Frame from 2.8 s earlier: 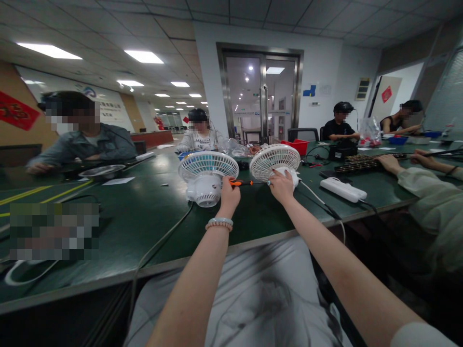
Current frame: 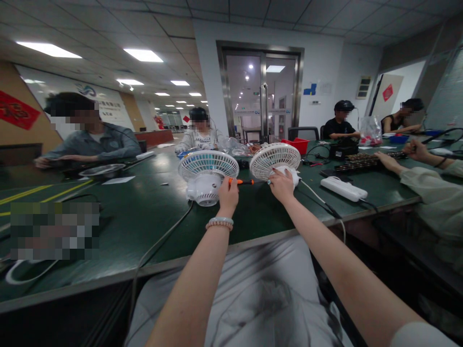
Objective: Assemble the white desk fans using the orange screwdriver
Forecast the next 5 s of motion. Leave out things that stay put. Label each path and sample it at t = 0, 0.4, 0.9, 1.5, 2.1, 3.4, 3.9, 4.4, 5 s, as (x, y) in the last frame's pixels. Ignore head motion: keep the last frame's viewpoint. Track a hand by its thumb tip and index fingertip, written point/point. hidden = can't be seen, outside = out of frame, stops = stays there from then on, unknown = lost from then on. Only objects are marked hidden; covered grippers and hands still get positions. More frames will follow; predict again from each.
orange screwdriver: (242, 181) (242, 182) (242, 182) (241, 182) (241, 182) (241, 181) (244, 187) (256, 198) (254, 197)
left hand: (235, 180)/(238, 184) (236, 178)/(237, 185) (235, 177)/(236, 185) (235, 177)/(237, 185) (235, 178)/(236, 184) (234, 177)/(235, 183) (244, 182)/(240, 185) (260, 198)/(256, 191) (257, 202)/(255, 192)

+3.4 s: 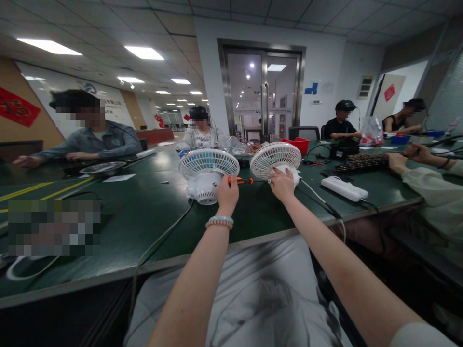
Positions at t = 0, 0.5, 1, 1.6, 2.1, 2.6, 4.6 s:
orange screwdriver: (241, 180) (244, 186) (257, 197) (254, 196) (255, 196) (255, 194) hidden
left hand: (234, 176)/(236, 182) (245, 181)/(240, 184) (260, 197)/(256, 190) (257, 201)/(255, 191) (258, 202)/(255, 194) (258, 201)/(257, 191) (269, 179)/(269, 175)

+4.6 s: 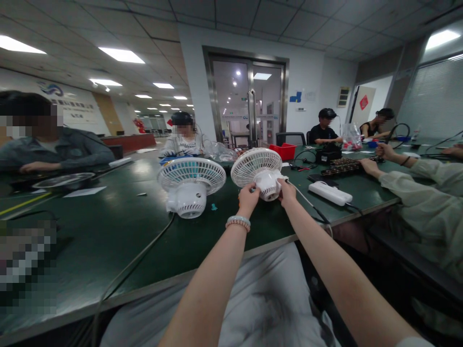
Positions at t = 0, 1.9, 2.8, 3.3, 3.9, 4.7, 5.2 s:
white desk fan with pale blades: (260, 172) (265, 174) (261, 174) (268, 174) stops
left hand: (259, 189)/(258, 184) (269, 202)/(267, 193) (268, 202)/(267, 195) (265, 202)/(268, 196) (263, 201)/(267, 192) (261, 199)/(264, 192) (240, 194)/(241, 178)

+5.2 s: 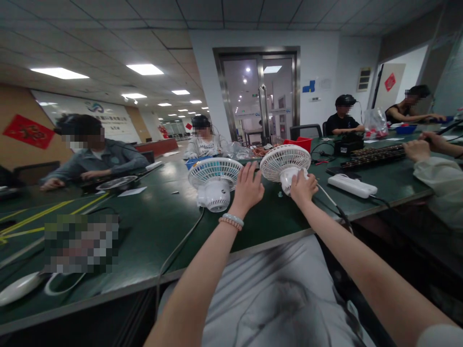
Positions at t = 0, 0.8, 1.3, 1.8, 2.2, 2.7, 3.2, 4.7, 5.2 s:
small teal plastic knob: (237, 201) (237, 201) (237, 201) (237, 201) (237, 203) (239, 193) (236, 189) (231, 191) (231, 192)
left hand: (260, 187)/(261, 172) (224, 193)/(199, 185) (226, 194)/(202, 187) (226, 195)/(203, 187) (226, 195)/(203, 187) (227, 195)/(204, 187) (230, 196)/(204, 186) (227, 193)/(204, 188) (227, 193)/(204, 188)
right hand: (295, 176)/(303, 169) (261, 166)/(245, 162) (260, 171)/(239, 175) (238, 201)/(232, 198) (241, 205)/(234, 204) (241, 196)/(237, 195) (239, 194)/(233, 189) (233, 194)/(230, 190) (233, 194)/(230, 190)

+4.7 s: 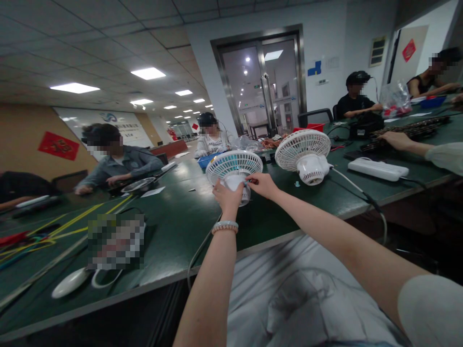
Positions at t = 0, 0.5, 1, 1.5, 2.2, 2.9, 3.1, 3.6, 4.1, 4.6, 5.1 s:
left hand: (242, 184)/(219, 180) (242, 184)/(219, 180) (241, 184)/(219, 180) (245, 187)/(242, 178) (248, 186)/(248, 180) stops
right hand: (248, 184)/(245, 180) (249, 184)/(245, 180) (247, 184)/(245, 181) (246, 184)/(246, 181) (253, 201)/(252, 199) (256, 197)/(254, 198) (255, 195)/(253, 195) (255, 185)/(252, 184) (254, 178)/(250, 178) (251, 180)/(249, 179) (250, 181)/(248, 181)

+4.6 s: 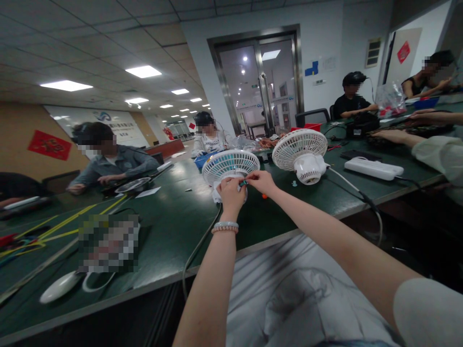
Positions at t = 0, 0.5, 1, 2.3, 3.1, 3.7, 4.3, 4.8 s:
orange screwdriver: (264, 196) (264, 196) hidden hidden hidden hidden hidden (276, 160)
right hand: (248, 180)/(246, 180) (247, 181)/(245, 181) (247, 182)/(244, 182) (249, 182)/(245, 182) (250, 182)/(245, 183) (252, 185)/(249, 181) (264, 179)/(265, 175) (281, 153)/(281, 157)

